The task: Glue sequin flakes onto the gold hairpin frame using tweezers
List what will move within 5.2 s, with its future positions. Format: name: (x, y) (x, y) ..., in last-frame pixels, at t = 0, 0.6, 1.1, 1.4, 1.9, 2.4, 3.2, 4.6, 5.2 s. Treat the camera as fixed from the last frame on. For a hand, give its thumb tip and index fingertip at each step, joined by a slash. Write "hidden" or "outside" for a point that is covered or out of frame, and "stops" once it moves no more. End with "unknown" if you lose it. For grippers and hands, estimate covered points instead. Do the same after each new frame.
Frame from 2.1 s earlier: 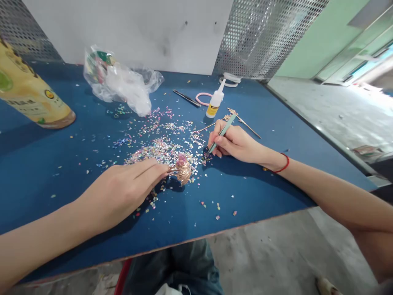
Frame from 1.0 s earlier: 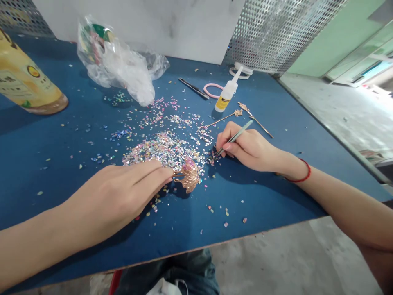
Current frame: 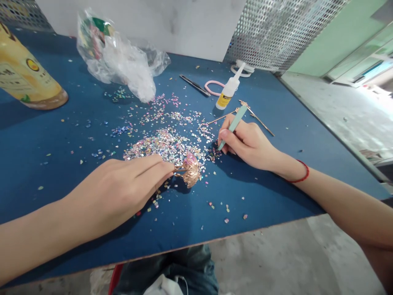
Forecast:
mint green tweezers: (232, 129) (232, 127) (231, 129) (231, 128) (245, 129) (230, 153) (225, 157) (246, 177) (250, 192)
gold butterfly hairpin frame: (191, 170) (191, 169) (191, 169) (191, 169) (193, 175) (200, 195) (202, 198) stops
left hand: (157, 178)/(170, 174) (162, 177)/(170, 173) (162, 177)/(170, 172) (162, 176)/(170, 172) (159, 178)/(173, 176) (156, 190)/(176, 194) (154, 188)/(174, 193) (154, 190)/(175, 196) (154, 192)/(177, 196)
right hand: (219, 130)/(224, 140) (220, 129)/(223, 141) (219, 132)/(222, 142) (220, 130)/(223, 143) (237, 122)/(237, 139) (216, 151)/(217, 168) (209, 159)/(212, 175) (219, 187)/(214, 192) (215, 201)/(219, 214)

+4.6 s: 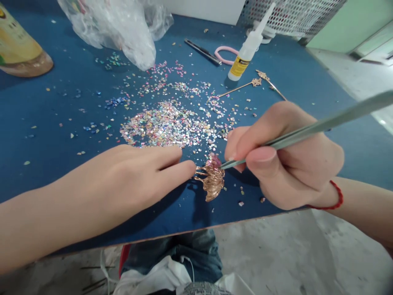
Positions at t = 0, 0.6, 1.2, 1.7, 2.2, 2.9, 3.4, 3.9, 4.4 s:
mint green tweezers: (289, 140) (295, 162) (292, 161) (341, 66) (292, 81) (292, 80) (293, 79) (284, 83) (274, 80)
gold butterfly hairpin frame: (212, 179) (213, 179) (213, 179) (211, 178) (209, 180) (200, 164) (203, 171) (206, 173) (206, 173)
left hand: (156, 169)/(180, 176) (156, 170)/(182, 177) (158, 168)/(184, 178) (148, 166)/(181, 175) (161, 167)/(183, 174) (152, 157)/(174, 157) (157, 165)/(175, 166) (158, 169)/(175, 171) (162, 169)/(179, 169)
right hand: (245, 155)/(231, 168) (238, 175)/(239, 194) (236, 172)/(242, 188) (324, 47)/(290, 70) (242, 83)/(249, 84) (245, 85)/(241, 81) (245, 89)/(237, 73) (234, 94)/(232, 95) (227, 97)/(231, 106)

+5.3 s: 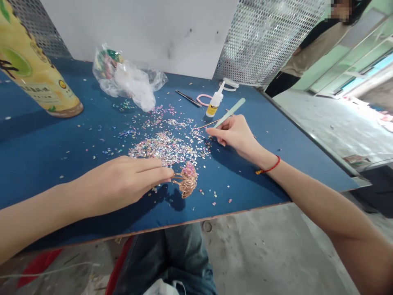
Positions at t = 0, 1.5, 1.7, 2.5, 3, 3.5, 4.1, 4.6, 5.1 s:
mint green tweezers: (226, 117) (226, 115) (221, 119) (214, 124) (209, 124) (204, 121) (205, 121) (191, 113) (177, 109)
right hand: (206, 130)/(217, 139) (215, 108)/(202, 130) (209, 116)/(210, 130) (203, 127)/(207, 133) (198, 130)/(200, 137) (194, 128)/(199, 135) (194, 127)/(200, 135) (183, 116)/(185, 122) (168, 114)/(174, 121)

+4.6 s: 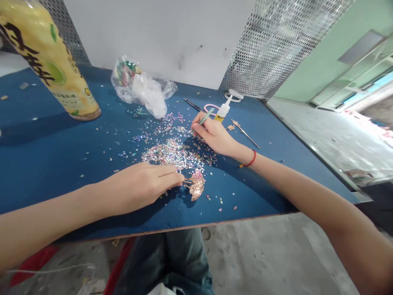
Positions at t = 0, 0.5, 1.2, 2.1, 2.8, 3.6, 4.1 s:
mint green tweezers: (201, 122) (188, 118) (187, 119) (184, 121) stops
left hand: (172, 179)/(181, 183) (165, 180)/(179, 185) (165, 181)/(180, 184) (163, 182)/(180, 185) (166, 184)/(178, 186) stops
right hand: (194, 125)/(196, 130) (180, 122)/(184, 128) (178, 124)/(182, 129) stops

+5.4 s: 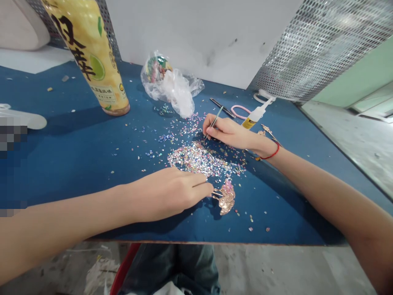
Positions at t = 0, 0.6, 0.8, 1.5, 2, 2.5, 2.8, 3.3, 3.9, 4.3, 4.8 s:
mint green tweezers: (214, 121) (219, 119) (239, 111) (304, 200) (293, 196) (289, 200) (295, 191) (291, 195) (287, 180) (287, 183) (298, 194)
gold butterfly hairpin frame: (227, 197) (227, 197) (226, 194) (226, 183) (226, 187) (225, 188) (226, 187) (225, 186) (226, 187) (226, 187) (223, 194)
left hand: (192, 188)/(202, 194) (193, 188)/(204, 194) (197, 186)/(205, 192) (204, 187)/(207, 185) (197, 186)/(210, 188) (189, 188)/(210, 188) (188, 187)/(209, 188) (191, 187)/(206, 188) (189, 183)/(211, 187) (188, 186)/(212, 187) (189, 179)/(201, 188)
right hand: (206, 129)/(206, 135) (208, 126)/(209, 131) (226, 118)/(224, 127) (266, 198)/(258, 203) (258, 194)/(250, 199) (253, 200)/(244, 199) (255, 190)/(252, 193) (250, 187)/(249, 197) (250, 179)/(245, 184) (247, 180)/(250, 190) (263, 201)/(255, 198)

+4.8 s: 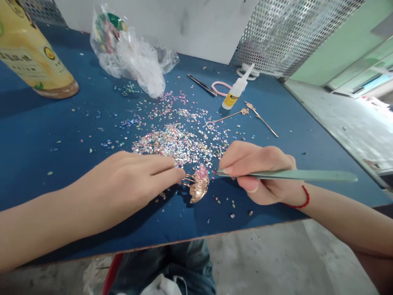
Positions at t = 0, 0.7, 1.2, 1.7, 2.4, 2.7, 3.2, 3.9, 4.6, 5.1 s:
mint green tweezers: (279, 175) (253, 187) (253, 184) (253, 184) (258, 185) (274, 125) (240, 155) (242, 158) (242, 160) (238, 175)
gold butterfly hairpin frame: (199, 184) (191, 192) (192, 191) (192, 192) (193, 190) (196, 186) (196, 178) (196, 183) (195, 176) (196, 173)
left hand: (155, 172)/(174, 179) (160, 167)/(169, 182) (159, 163)/(169, 180) (160, 166)/(169, 180) (155, 166)/(170, 180) (148, 164)/(176, 176) (148, 160)/(171, 172) (158, 166)/(173, 173) (150, 165)/(174, 172) (150, 168)/(176, 172)
right hand: (238, 189)/(230, 186) (220, 199)/(212, 199) (221, 195)/(213, 198) (222, 197)/(212, 196) (226, 199)/(216, 200) (256, 131)/(247, 158) (208, 166)/(202, 174) (203, 174)/(204, 178) (201, 173)/(206, 176) (206, 168)/(211, 178)

